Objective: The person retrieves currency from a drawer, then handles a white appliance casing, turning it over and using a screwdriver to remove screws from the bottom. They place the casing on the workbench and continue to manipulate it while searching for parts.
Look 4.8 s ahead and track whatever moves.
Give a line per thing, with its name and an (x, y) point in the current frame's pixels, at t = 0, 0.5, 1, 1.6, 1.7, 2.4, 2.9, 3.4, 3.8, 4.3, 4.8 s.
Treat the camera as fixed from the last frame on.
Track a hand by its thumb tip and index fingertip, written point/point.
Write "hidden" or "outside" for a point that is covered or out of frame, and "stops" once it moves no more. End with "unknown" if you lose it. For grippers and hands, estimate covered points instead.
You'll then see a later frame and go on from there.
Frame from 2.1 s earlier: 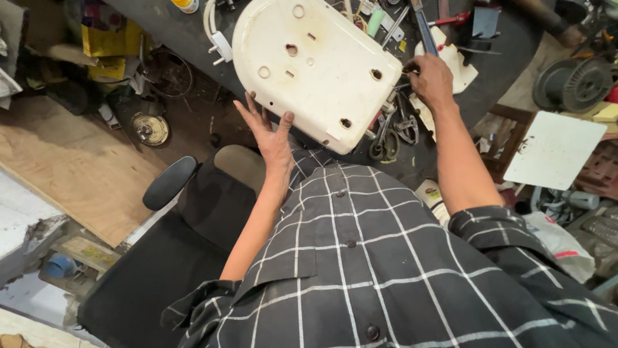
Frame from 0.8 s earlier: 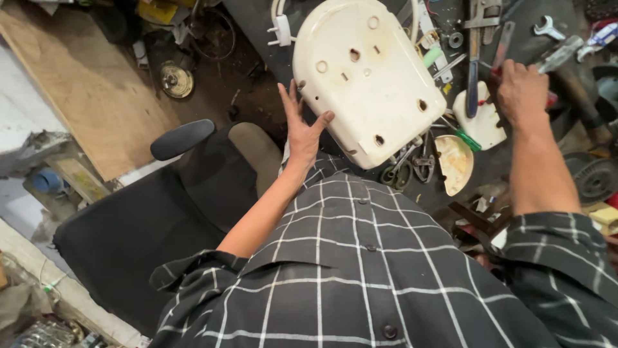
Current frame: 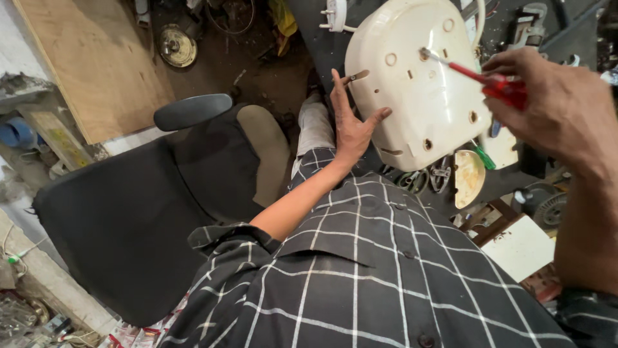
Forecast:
red screwdriver: (480, 77) (376, 64) (355, 62) (368, 59) (370, 60) (352, 61) (351, 62) (360, 62) stops
left hand: (391, 110)/(331, 71) (390, 111)/(325, 69) (376, 103)/(317, 66) (365, 102)/(324, 64) (362, 103)/(324, 65) (400, 103)/(343, 76) (396, 103)/(341, 76) (398, 104)/(340, 77) stops
right hand: (487, 102)/(494, 68) (410, 75)/(418, 56) (396, 66)/(399, 50) (416, 63)/(418, 46) (418, 62)/(418, 47) (400, 68)/(395, 54) (395, 68)/(395, 54) (380, 76)/(388, 41) (378, 71)/(392, 34) stops

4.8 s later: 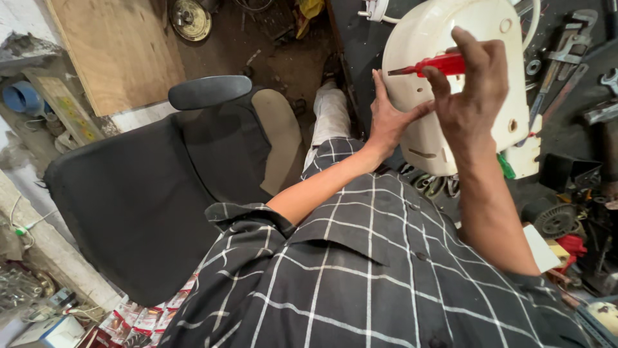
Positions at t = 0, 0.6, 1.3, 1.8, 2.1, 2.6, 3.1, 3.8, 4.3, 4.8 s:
right hand: (425, 72)/(456, 34) (422, 74)/(450, 39) (422, 74)/(446, 39) (425, 73)/(450, 37) (424, 77)/(446, 36) (427, 78)/(450, 39) (423, 77)/(452, 35) (434, 82)/(447, 49) (426, 77)/(443, 39) (423, 76)/(443, 38)

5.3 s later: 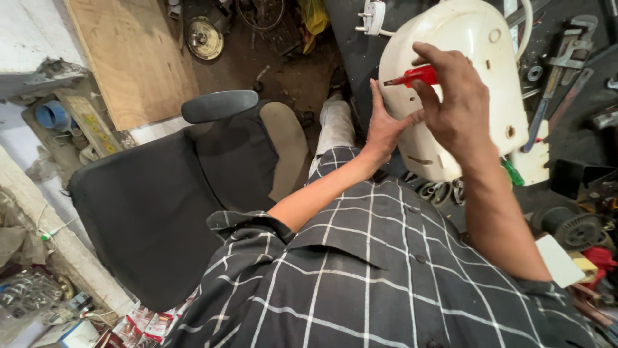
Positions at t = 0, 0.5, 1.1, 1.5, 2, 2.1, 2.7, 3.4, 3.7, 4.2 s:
left hand: (424, 112)/(370, 78) (426, 114)/(373, 81) (425, 113)/(372, 80) (423, 113)/(373, 80) (420, 115)/(372, 82) (422, 112)/(371, 78) (419, 113)/(371, 79) (416, 116)/(370, 83) (412, 114)/(371, 80) (410, 112)/(368, 79)
right hand: (417, 84)/(421, 50) (421, 90)/(427, 49) (416, 85)/(426, 47) (418, 88)/(423, 57) (415, 93)/(409, 67) (404, 89)/(411, 63) (416, 84)/(422, 55) (409, 90)/(414, 58) (406, 95)/(404, 67) (401, 91)/(419, 63)

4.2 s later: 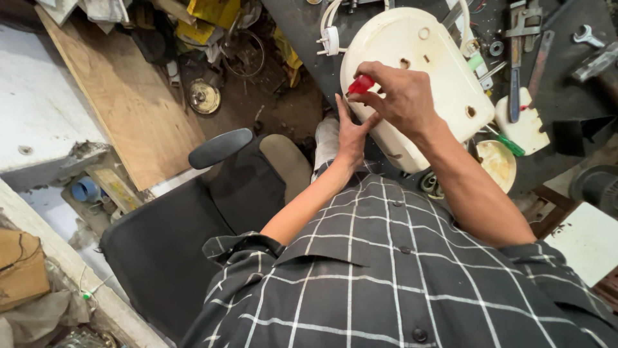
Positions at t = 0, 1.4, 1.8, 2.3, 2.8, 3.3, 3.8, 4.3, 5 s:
white appliance casing: (415, 89) (377, 102) (378, 101) (380, 102) (388, 107) (390, 114) (389, 118) (387, 114) (382, 113)
red screwdriver: (360, 85) (511, 151) (455, 157) stops
left hand: (378, 114)/(337, 94) (345, 121)/(332, 97) (348, 120)/(332, 92) (346, 124)/(328, 83) (347, 85)/(342, 44) (345, 94)/(350, 40) (362, 86)/(383, 37) (336, 102)/(370, 45) (337, 98)/(371, 45)
right hand: (353, 97)/(358, 69) (535, 158)/(553, 164) (457, 164)/(467, 160) (438, 147)/(443, 134) (444, 148)/(443, 139) (459, 143)/(442, 145) (453, 143)/(437, 153) (460, 153)/(445, 155) (418, 91)/(448, 66)

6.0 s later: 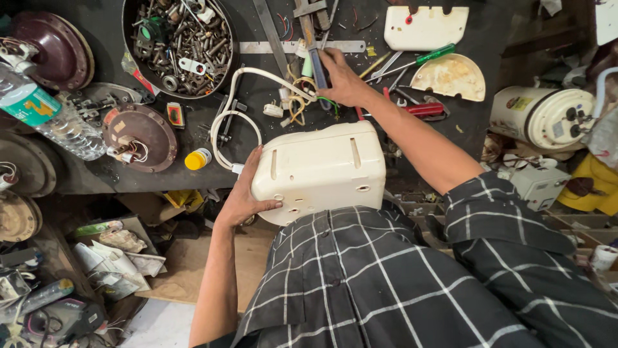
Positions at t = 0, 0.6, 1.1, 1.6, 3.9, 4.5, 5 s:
stained semicircular plastic cover: (449, 76) (449, 76) (445, 75) (443, 75) (406, 100) stops
white notched plastic cover: (425, 28) (425, 28) (425, 28) (425, 28) hidden hidden (392, 18)
right hand: (312, 93)/(313, 41) (329, 93)/(322, 70) (445, 96)/(445, 85) (454, 85)/(473, 57) unknown

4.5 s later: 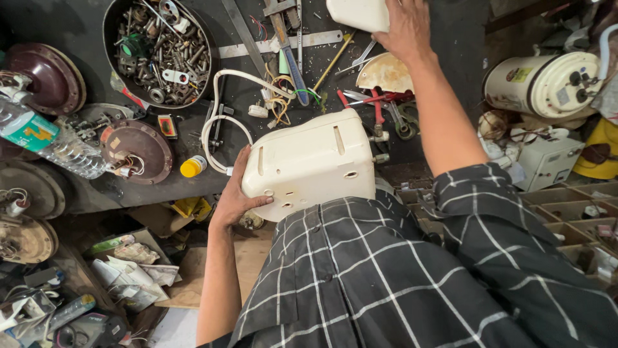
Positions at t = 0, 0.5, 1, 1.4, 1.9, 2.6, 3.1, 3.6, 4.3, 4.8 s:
white appliance casing: (310, 165) (309, 164) (313, 162) (310, 145) (314, 148) (310, 150) (313, 149) (311, 151) (315, 146) (315, 146)
left hand: (274, 203)/(250, 148) (274, 201)/(249, 147) (275, 202)/(248, 148) (280, 203)/(242, 163) (286, 198)/(244, 156) (284, 194)/(240, 152) (282, 190)/(240, 149) (260, 190)/(233, 176) (209, 193)/(240, 178) (214, 193)/(248, 180)

